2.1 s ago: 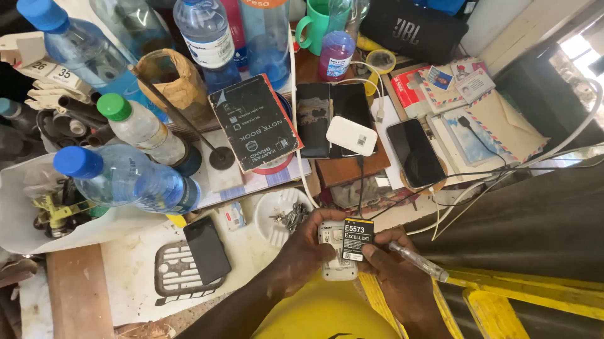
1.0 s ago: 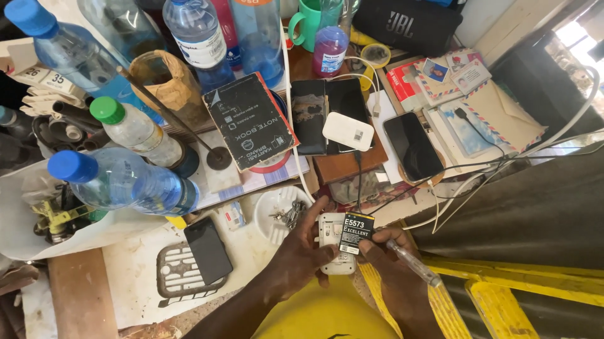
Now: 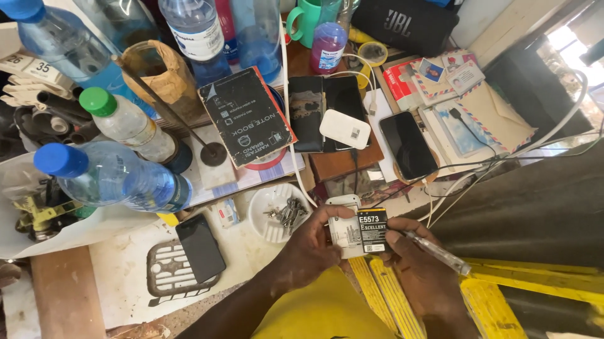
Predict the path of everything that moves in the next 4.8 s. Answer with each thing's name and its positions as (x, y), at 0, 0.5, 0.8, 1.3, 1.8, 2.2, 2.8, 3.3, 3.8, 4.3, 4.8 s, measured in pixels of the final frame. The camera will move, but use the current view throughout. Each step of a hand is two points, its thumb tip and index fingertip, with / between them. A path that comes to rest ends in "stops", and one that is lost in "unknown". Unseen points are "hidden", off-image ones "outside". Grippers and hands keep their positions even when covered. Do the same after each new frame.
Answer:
white pocket Wi-Fi router: (346, 228) (344, 229) (346, 228) (349, 232) (345, 227) (344, 228) (339, 220) (340, 216) (338, 212) (350, 221) (346, 246)
black E5573 battery: (374, 231) (369, 235) (359, 239) (353, 235) (348, 225) (373, 223) (332, 209) (336, 212) (338, 213) (332, 211) (326, 247)
clear-handled tester screwdriver: (434, 250) (433, 254) (422, 252) (409, 261) (400, 266) (435, 259) (384, 266) (352, 261) (395, 254) (401, 254) (396, 246)
left hand: (344, 255)/(354, 220) (346, 234)/(358, 212) (348, 239)/(353, 192) (357, 246)/(346, 189) (349, 242)/(340, 185) (334, 224)/(349, 219) (316, 198)/(326, 194) (319, 200)/(339, 195) (330, 202)/(341, 200) (338, 208)/(323, 199) (333, 252)/(330, 228)
right hand: (391, 238)/(390, 226) (386, 243)/(385, 231) (377, 245)/(375, 234) (367, 243)/(370, 236) (361, 248)/(369, 228) (393, 246)/(409, 226) (363, 238)/(361, 228) (346, 238)/(346, 230) (360, 228)/(359, 228) (365, 226)/(367, 222) (353, 238)/(354, 240)

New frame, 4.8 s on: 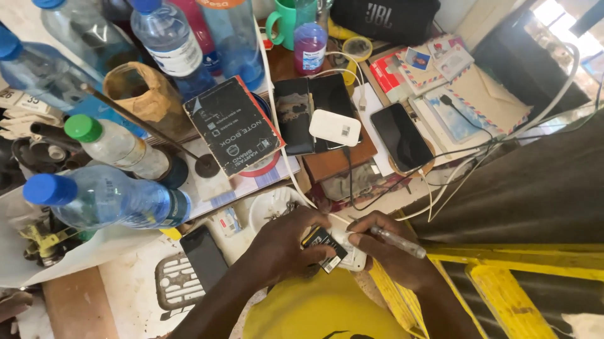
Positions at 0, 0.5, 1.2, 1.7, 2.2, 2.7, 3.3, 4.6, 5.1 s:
white pocket Wi-Fi router: (346, 246) (345, 255) (341, 235) (344, 236) (348, 237) (344, 236) (344, 237) (348, 244) (343, 260)
black E5573 battery: (325, 249) (332, 247) (339, 232) (346, 234) (353, 235) (345, 233) (347, 236) (350, 250) (345, 264)
clear-handled tester screwdriver: (396, 241) (387, 224) (381, 216) (390, 217) (395, 219) (413, 235) (414, 240) (404, 255) (407, 261)
left hand: (332, 253)/(328, 229) (332, 236)/(337, 229) (334, 213)/(327, 229) (345, 229)/(341, 235) (337, 234)/(347, 227) (335, 239)/(345, 236) (338, 244)/(345, 242) (339, 255)/(342, 245) (333, 269)/(344, 225)
right hand: (352, 237)/(354, 239) (346, 223)/(350, 225) (344, 204)/(344, 208) (354, 203)/(353, 205) (355, 204)/(358, 204) (371, 217)/(373, 219) (369, 231)/(369, 231) (369, 238)/(370, 244) (363, 247)/(362, 251)

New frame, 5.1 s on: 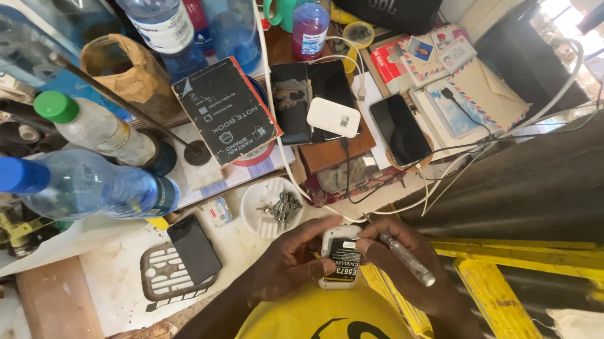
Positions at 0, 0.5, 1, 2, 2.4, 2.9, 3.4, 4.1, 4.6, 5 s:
white pocket Wi-Fi router: (341, 256) (339, 256) (345, 256) (342, 257) (340, 257) (342, 249) (334, 238) (339, 239) (337, 228) (346, 214)
black E5573 battery: (343, 260) (341, 260) (345, 260) (344, 261) (342, 264) (341, 253) (335, 242) (340, 240) (339, 232) hidden
clear-handled tester screwdriver: (406, 258) (408, 253) (411, 244) (406, 247) (401, 250) (401, 264) (382, 261) (390, 244) (386, 251) (387, 252)
left hand: (331, 266)/(342, 220) (334, 249)/(349, 240) (341, 244)/(357, 240) (340, 245)/(348, 244) (338, 247)/(350, 222) (348, 249)/(348, 212) (348, 233)/(343, 220) (338, 216)/(345, 208) (332, 230)/(338, 205) (308, 204)/(340, 207)
right hand: (361, 243)/(360, 246) (363, 234)/(361, 244) (371, 227)/(368, 230) (367, 238)/(361, 227) (357, 247)/(360, 232) (359, 243)/(373, 239) (345, 239)/(344, 247) (355, 232)/(348, 229) (348, 239)/(345, 230) (367, 225)/(374, 228)

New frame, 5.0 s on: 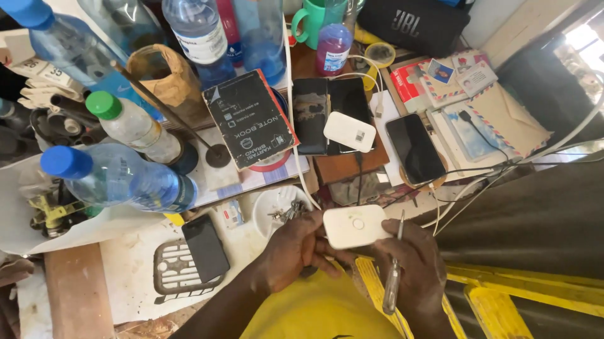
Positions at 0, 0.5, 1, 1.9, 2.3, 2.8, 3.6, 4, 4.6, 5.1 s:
white pocket Wi-Fi router: (356, 227) (319, 221) (308, 228) (307, 240) (320, 240) (327, 241) (341, 234) (340, 233) (329, 230) (332, 235)
black E5573 battery: hidden hidden hidden (307, 239) (321, 243) (327, 250) hidden hidden hidden hidden
white router back cover: (349, 132) (349, 132) (348, 122) (333, 248) (345, 245) (353, 248) (342, 242) (342, 241) (327, 236) (329, 240)
clear-handled tester screwdriver: (394, 268) (405, 251) (359, 148) (381, 263) (387, 262) (391, 274) (373, 266) (374, 267) (378, 277) (379, 280)
left hand: (320, 213)/(351, 220) (307, 221)/(316, 210) (292, 223)/(295, 204) (297, 203)/(321, 205) (325, 207)/(326, 183) (340, 220)/(342, 216) (330, 238)/(341, 226) (336, 241)/(341, 224) (301, 222)/(308, 208) (302, 227)/(314, 214)
right hand: (376, 240)/(383, 243) (412, 230)/(381, 202) (359, 138)/(353, 124) (342, 253)/(340, 242) (355, 248)/(348, 237) (358, 254)/(355, 241) (347, 256)/(362, 233) (345, 258)/(364, 236) (342, 263)/(367, 246) (341, 268)/(364, 251)

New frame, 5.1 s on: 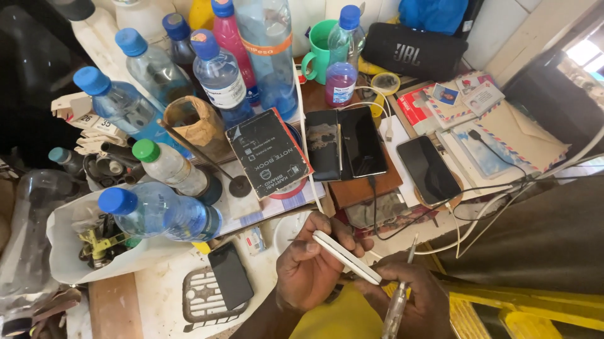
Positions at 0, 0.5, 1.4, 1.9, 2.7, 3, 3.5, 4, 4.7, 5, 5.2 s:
white pocket Wi-Fi router: (347, 255) (353, 245) (353, 243) (349, 241) (349, 277) (357, 274) (384, 269) (389, 267) (385, 258) (383, 256) (384, 264)
white router back cover: (345, 260) (353, 246) (359, 238) (371, 233) (354, 285) (359, 275) (384, 276) (390, 272) (385, 260) (383, 257) (384, 267)
clear-handled tester screwdriver: (398, 299) (401, 287) (407, 267) (422, 268) (395, 307) (416, 287) (450, 293) (453, 298) (444, 286) (425, 286) (430, 292)
left hand: (318, 248)/(329, 235) (331, 236)/(339, 212) (344, 234)/(347, 209) (336, 227)/(348, 209) (349, 244)/(378, 267) (361, 280)/(370, 261) (368, 280)/(376, 262) (366, 274)/(374, 255) (375, 270)/(373, 267) (379, 280)/(377, 252) (377, 283)/(372, 264)
right hand: (360, 288)/(381, 271) (364, 275)/(375, 251) (378, 255)/(380, 236) (386, 254)/(379, 240) (391, 286)/(372, 280) (388, 282)/(383, 256) (414, 280)/(415, 259) (416, 284)/(418, 263) (405, 275)/(417, 247) (390, 282)/(409, 249) (391, 292)/(405, 258)

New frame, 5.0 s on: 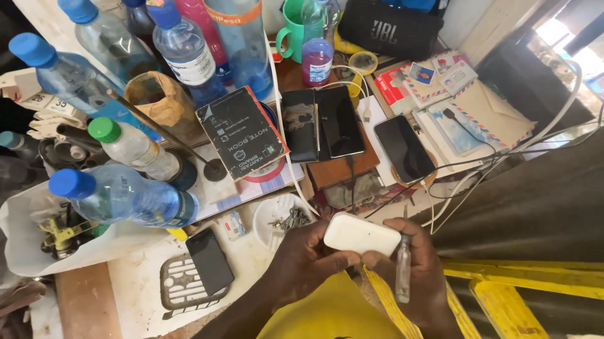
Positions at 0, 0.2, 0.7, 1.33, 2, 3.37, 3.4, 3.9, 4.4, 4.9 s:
white pocket Wi-Fi router: (362, 235) (363, 243) (354, 242) (346, 241) (344, 238) (347, 236) (347, 236) (355, 241) (358, 241) (353, 229)
clear-handled tester screwdriver: (403, 262) (407, 268) (390, 282) (391, 264) (401, 263) (402, 260) (402, 260) (410, 259) (414, 259) (510, 224)
left hand: (357, 258)/(356, 231) (356, 261)/(352, 243) (349, 256)/(349, 216) (344, 245)/(338, 208) (342, 240)/(339, 209) (345, 237)/(342, 211) (345, 237)/(341, 210) (332, 219)/(348, 213) (336, 218)/(351, 219) (324, 207)/(341, 207)
right hand: (369, 260)/(388, 228) (370, 269)/(384, 236) (374, 257)/(373, 250) (366, 250)/(368, 231) (382, 247)/(369, 231) (384, 247)/(368, 228) (384, 247)/(369, 228) (391, 242)/(378, 224) (394, 242)/(381, 224) (481, 212)/(458, 229)

